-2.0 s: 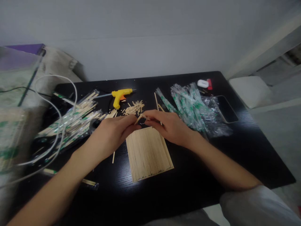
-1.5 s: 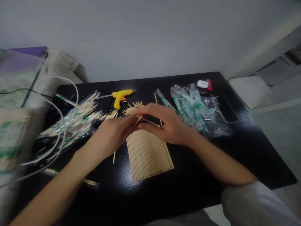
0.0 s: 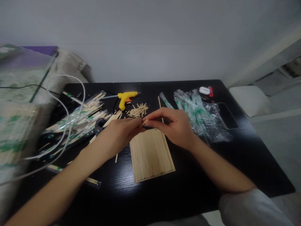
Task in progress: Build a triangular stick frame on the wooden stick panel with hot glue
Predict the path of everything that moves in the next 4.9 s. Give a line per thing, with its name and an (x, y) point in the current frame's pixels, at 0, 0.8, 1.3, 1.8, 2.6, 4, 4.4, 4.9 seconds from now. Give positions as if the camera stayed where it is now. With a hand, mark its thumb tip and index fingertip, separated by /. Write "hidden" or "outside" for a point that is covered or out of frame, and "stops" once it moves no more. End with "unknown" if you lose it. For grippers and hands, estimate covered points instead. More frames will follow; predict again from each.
left hand: (143, 128)/(140, 131) (144, 129)/(141, 132) (143, 129)/(139, 131) (140, 124)/(140, 120) (147, 122)/(148, 119) (149, 122)/(149, 121) stops

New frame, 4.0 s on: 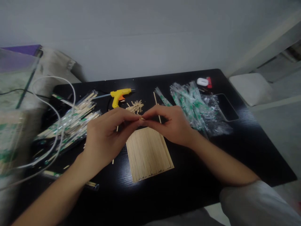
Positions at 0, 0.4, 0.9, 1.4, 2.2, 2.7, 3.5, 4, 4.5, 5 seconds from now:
short wooden stick: (143, 119) (144, 120) (143, 120) (143, 120) (144, 120) (144, 120) (145, 120) (148, 122) stops
right hand: (141, 123)/(141, 121) (141, 124)/(141, 121) (141, 124)/(142, 122) (140, 124)/(142, 122) (141, 124)/(143, 123) (141, 124)/(143, 123) (143, 124)/(143, 123) (157, 133)/(159, 119) (155, 136)/(156, 123) (154, 135)/(155, 122)

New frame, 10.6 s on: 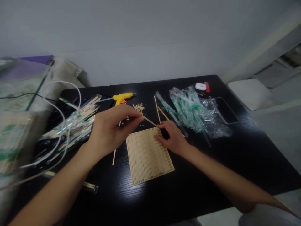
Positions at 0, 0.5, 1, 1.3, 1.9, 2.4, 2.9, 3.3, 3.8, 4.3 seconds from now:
right hand: (156, 135)/(157, 128) (156, 135)/(157, 128) (156, 135)/(157, 127) (156, 134)/(157, 128) (156, 135)/(157, 128) (157, 134)/(157, 128) (164, 126)/(157, 126) (163, 125)/(160, 124) (162, 127)/(160, 126) (160, 128)/(162, 128)

